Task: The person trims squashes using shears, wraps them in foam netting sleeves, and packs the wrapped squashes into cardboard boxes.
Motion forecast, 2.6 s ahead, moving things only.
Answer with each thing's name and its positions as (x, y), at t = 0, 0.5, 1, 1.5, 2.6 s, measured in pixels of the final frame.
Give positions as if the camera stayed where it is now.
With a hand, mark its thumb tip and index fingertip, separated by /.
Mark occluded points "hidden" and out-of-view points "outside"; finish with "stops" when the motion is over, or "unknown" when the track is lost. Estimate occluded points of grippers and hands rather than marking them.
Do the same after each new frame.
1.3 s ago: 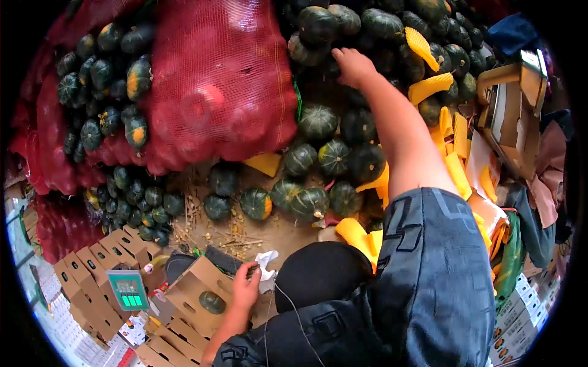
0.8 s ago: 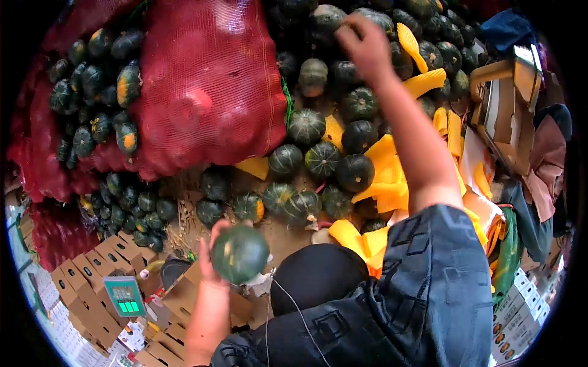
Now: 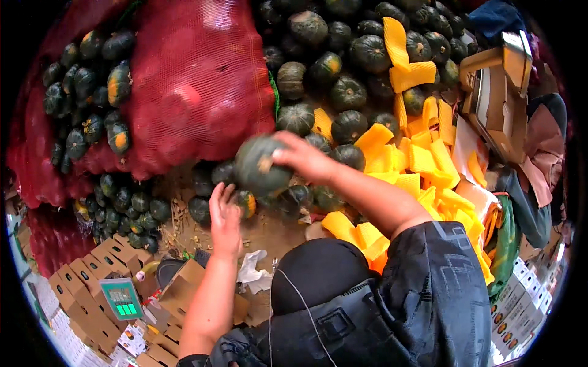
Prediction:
green squash with pale stem: (263, 165) (244, 239) (220, 260) (224, 297) (225, 277)
gray-green ribbed squash: (369, 53) (352, 44) (284, 123) stops
metal shears: (310, 217) (310, 217) (310, 217) (306, 216) (242, 267)
left hand: (237, 203)/(221, 185) (213, 236)/(234, 218) (207, 263)/(218, 238) (214, 294)/(219, 271) (228, 269)/(210, 248)
right hand: (273, 155)/(266, 142) (345, 51)/(361, 34) (294, 118)/(296, 99) (324, 218)/(314, 208) (268, 249)/(236, 245)

